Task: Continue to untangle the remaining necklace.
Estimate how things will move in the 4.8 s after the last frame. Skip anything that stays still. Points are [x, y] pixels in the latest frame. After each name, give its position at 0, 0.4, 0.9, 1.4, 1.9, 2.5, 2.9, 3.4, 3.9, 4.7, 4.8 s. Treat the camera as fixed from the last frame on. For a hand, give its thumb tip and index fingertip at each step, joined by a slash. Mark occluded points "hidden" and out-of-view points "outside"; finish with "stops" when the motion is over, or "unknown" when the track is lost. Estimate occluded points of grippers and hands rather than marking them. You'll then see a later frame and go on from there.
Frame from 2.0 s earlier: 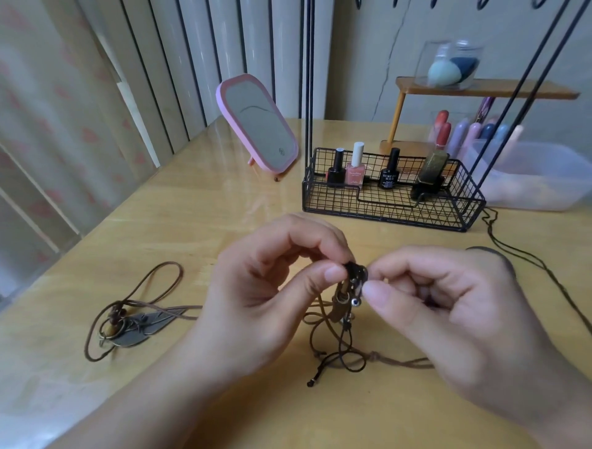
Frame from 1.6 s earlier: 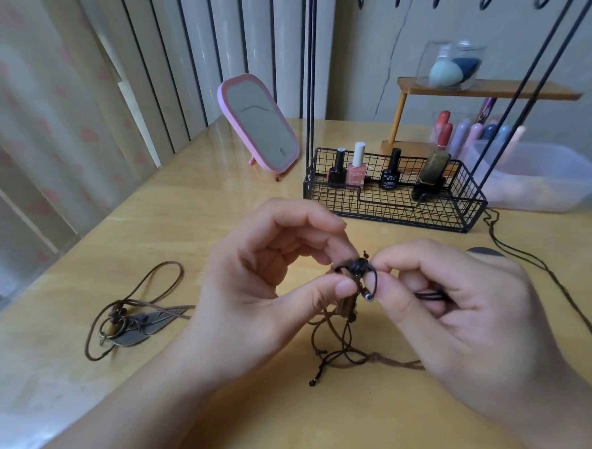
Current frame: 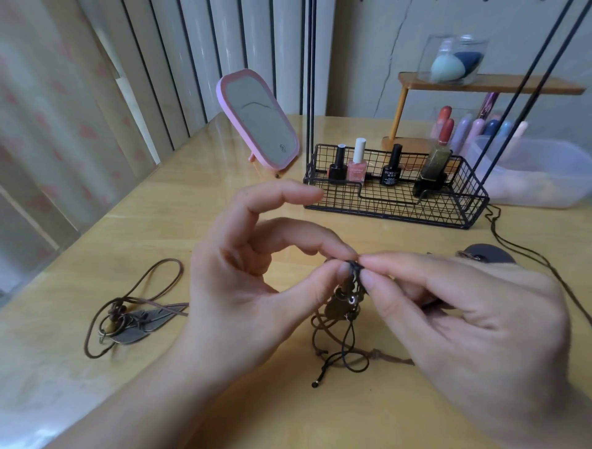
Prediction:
tangled bunch of cord necklaces: hidden hidden hidden [340, 332] [337, 323] [323, 337] [318, 316] [314, 335] [300, 302] [288, 308] [289, 314]

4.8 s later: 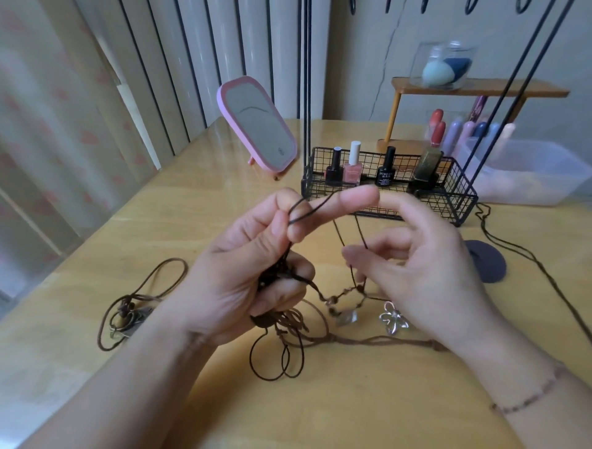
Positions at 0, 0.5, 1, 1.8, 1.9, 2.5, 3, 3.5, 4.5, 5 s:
tangled bunch of cord necklaces: [289, 304] [286, 310] [281, 308] [301, 327] [302, 336] [310, 317] [323, 338] [315, 334] [349, 337] [316, 334]
left hand: [301, 226]/[296, 239] [302, 224]/[298, 242] [298, 220]/[302, 245] [309, 323]/[345, 311] [307, 329]/[346, 322] [312, 289]/[342, 306] [357, 340]/[353, 293] [350, 292]/[332, 241] [365, 325]/[363, 268] [328, 271]/[336, 273]
right hand: [342, 250]/[354, 215] [360, 260]/[323, 220] [349, 139]/[395, 176] [369, 131]/[396, 190] [367, 137]/[393, 195] [447, 103]/[398, 218] [427, 158]/[363, 228] [378, 257]/[408, 269] [374, 255]/[365, 267] unknown

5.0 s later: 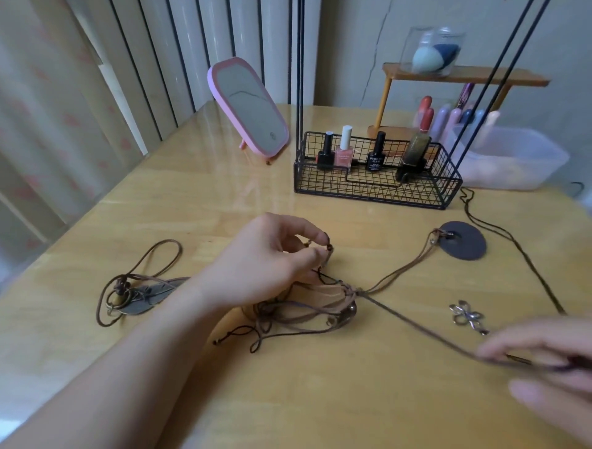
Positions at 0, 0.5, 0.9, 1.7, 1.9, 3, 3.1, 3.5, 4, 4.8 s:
tangled bunch of cord necklaces: [310, 307] [313, 330] [325, 308] [337, 294] [343, 290] [334, 305] [338, 303] [351, 291] [353, 291] [326, 300]
left hand: [321, 249]/[329, 251] [313, 322]/[312, 308] [350, 341]/[327, 318] [334, 268]/[360, 280] [346, 286]/[357, 276] [361, 275]/[355, 276] [353, 269]/[349, 282] [321, 238]/[319, 255] [358, 277]/[359, 263] [336, 261]/[357, 275]

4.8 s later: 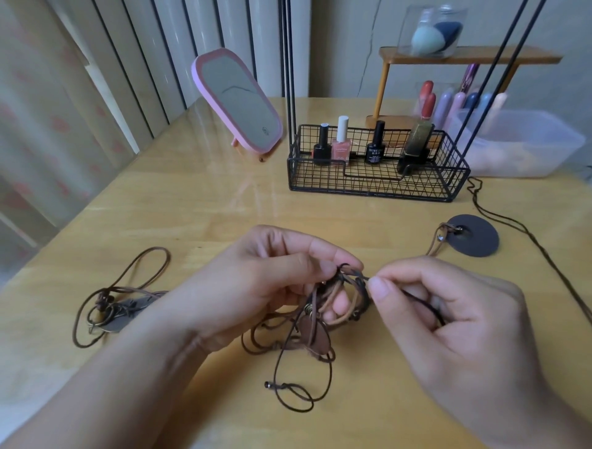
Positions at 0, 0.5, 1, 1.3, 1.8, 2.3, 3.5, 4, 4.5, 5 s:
tangled bunch of cord necklaces: [322, 313] hidden hidden hidden hidden hidden [336, 343] [332, 349] [312, 337] [291, 324]

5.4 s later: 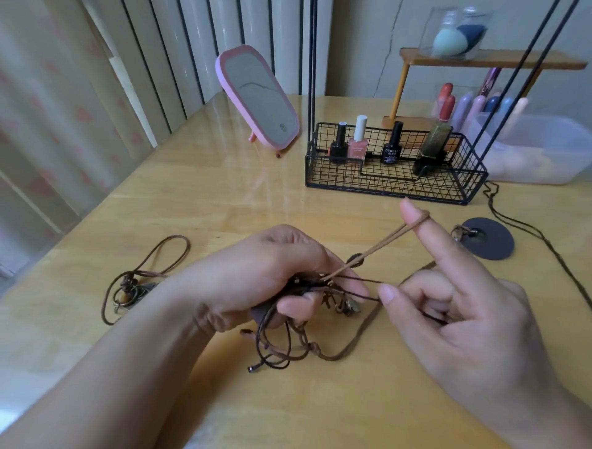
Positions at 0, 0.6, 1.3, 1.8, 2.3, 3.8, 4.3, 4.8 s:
tangled bunch of cord necklaces: [305, 305] [304, 307] [305, 298] hidden hidden [303, 312] [310, 307] [329, 284]
left hand: [331, 271]/[367, 305] [353, 273]/[339, 339] [344, 259]/[335, 311] unknown
right hand: [378, 291]/[398, 193] [378, 276]/[428, 176] [437, 331]/[417, 191] unknown

